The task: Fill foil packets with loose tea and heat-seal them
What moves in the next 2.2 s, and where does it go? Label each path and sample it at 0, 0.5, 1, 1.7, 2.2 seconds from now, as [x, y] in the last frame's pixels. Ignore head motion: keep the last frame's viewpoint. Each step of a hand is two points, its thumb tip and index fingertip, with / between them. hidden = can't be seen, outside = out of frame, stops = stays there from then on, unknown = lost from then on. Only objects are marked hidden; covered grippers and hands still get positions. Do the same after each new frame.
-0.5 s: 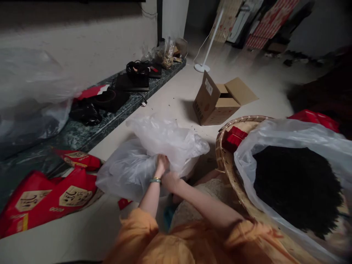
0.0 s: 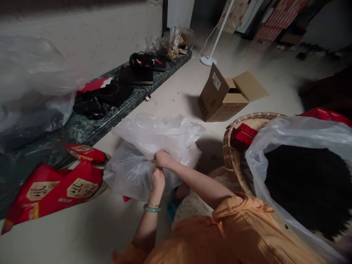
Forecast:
white tie string: hidden [155, 169] [176, 174] [166, 184] [163, 171]
left hand: [161, 167]/[163, 170] [154, 170]/[158, 175] [161, 173]/[163, 176] [166, 173]/[165, 174] [167, 176]/[165, 178]
right hand: [152, 162]/[155, 162] [162, 169]/[161, 175] [198, 178]/[200, 172] [163, 164]/[162, 170] [170, 171]/[168, 170]

